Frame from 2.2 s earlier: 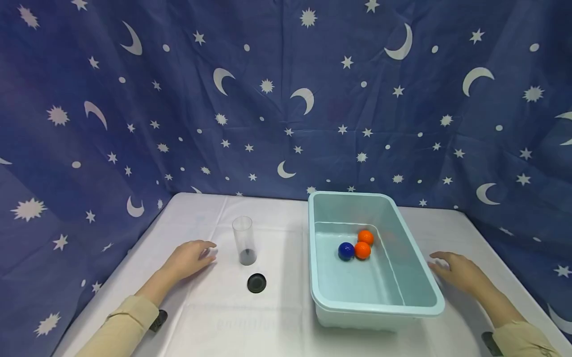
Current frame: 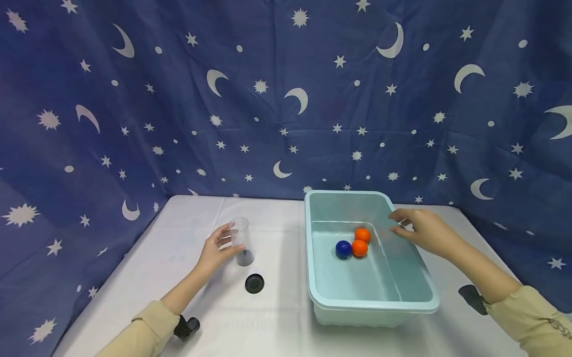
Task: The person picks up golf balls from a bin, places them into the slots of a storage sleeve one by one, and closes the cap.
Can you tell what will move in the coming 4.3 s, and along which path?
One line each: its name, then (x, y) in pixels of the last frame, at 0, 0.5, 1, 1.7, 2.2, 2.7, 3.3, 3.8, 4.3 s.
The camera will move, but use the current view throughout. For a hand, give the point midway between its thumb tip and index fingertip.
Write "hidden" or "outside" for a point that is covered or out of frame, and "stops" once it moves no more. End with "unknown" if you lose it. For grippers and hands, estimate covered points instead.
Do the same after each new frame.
clear plastic tube sleeve: (242, 242) (244, 243) (252, 242) (266, 230) (271, 226) (275, 226) (279, 228) stops
left hand: (237, 235) (243, 236) (253, 234) (267, 222) (274, 218) (278, 218) (283, 221) stops
right hand: (388, 226) (369, 226) (351, 230) (341, 227) (337, 234) (337, 240) (339, 248) stops

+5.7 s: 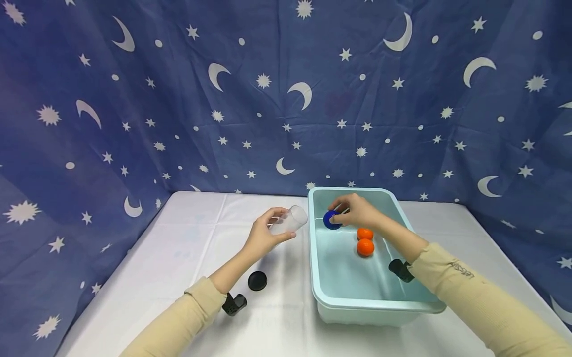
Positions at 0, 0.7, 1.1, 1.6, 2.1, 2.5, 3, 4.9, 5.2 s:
blue golf ball: (332, 220) (325, 210) (315, 212) (277, 229) (277, 230) (277, 229) (275, 230) (275, 243) (274, 246)
right hand: (330, 217) (326, 206) (316, 207) (322, 206) (330, 217) (335, 222) (345, 228) unknown

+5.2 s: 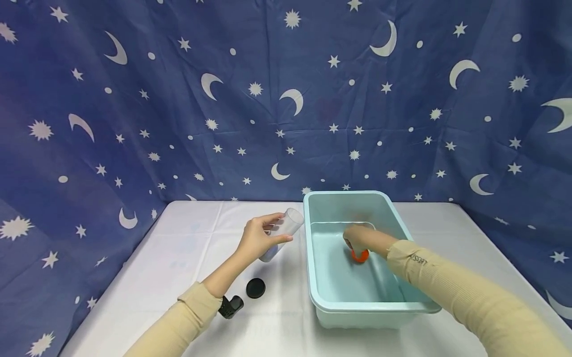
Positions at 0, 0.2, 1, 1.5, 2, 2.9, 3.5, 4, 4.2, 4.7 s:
orange golf ball: (360, 255) (359, 257) (355, 259) (349, 253) (340, 244) (327, 222) (316, 217) (300, 222) (280, 238) (279, 238)

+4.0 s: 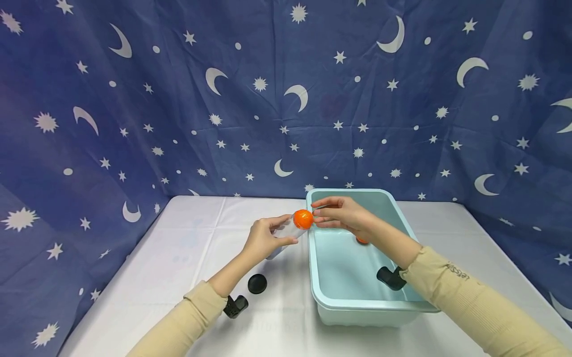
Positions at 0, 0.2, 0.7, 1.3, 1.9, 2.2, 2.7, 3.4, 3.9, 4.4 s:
orange golf ball: (303, 219) (283, 235) stops
right hand: (314, 210) (315, 209) (321, 209) (335, 207) (345, 207) (346, 209) (355, 217) (357, 225) (362, 234) (361, 234)

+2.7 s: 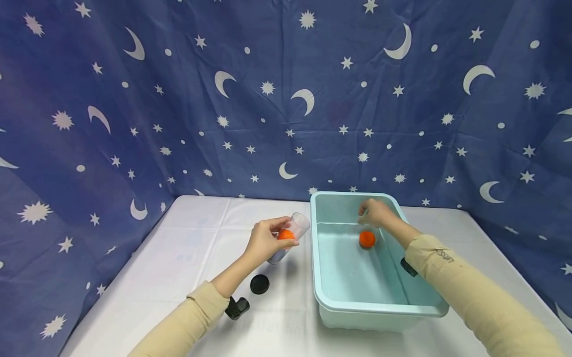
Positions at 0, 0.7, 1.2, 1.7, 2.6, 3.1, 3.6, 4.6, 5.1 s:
orange golf ball: (367, 239) (367, 239) (367, 239) (366, 241) (360, 234) (356, 230) (351, 224) (338, 218) (323, 218)
right hand: (359, 220) (361, 228) (365, 237) (364, 238) unknown

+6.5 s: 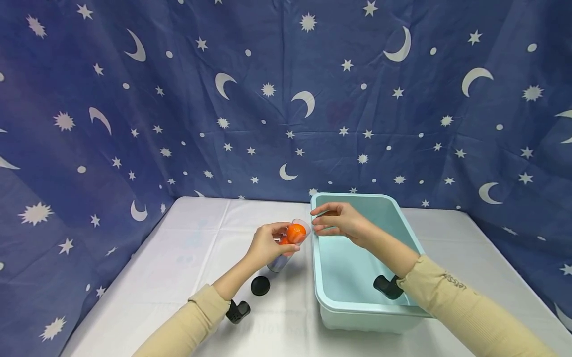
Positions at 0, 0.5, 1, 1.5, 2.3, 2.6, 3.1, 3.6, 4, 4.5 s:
clear plastic tube sleeve: (289, 245) (286, 245) (280, 241) (269, 234) (248, 235) (240, 236) (230, 240) (226, 244) stops
blue golf ball: (279, 262) (277, 262) (273, 257) (262, 250) (246, 251) (239, 252) (231, 255) (228, 259) stops
orange golf ball: (286, 244) (284, 245) (278, 241) (268, 235) (248, 237) (240, 237) (229, 242) (226, 246) stops
orange golf ball: (296, 233) (293, 233) (286, 229) (273, 222) (251, 222) (240, 223) (227, 228) (224, 233) stops
left hand: (296, 237) (293, 236) (286, 233) (274, 225) (250, 224) (241, 224) (229, 230) (224, 234) (222, 238) (222, 241)
right hand: (313, 218) (308, 218) (304, 220) (295, 234) (263, 280) (253, 292) (247, 291) (247, 287) (251, 282) (252, 278)

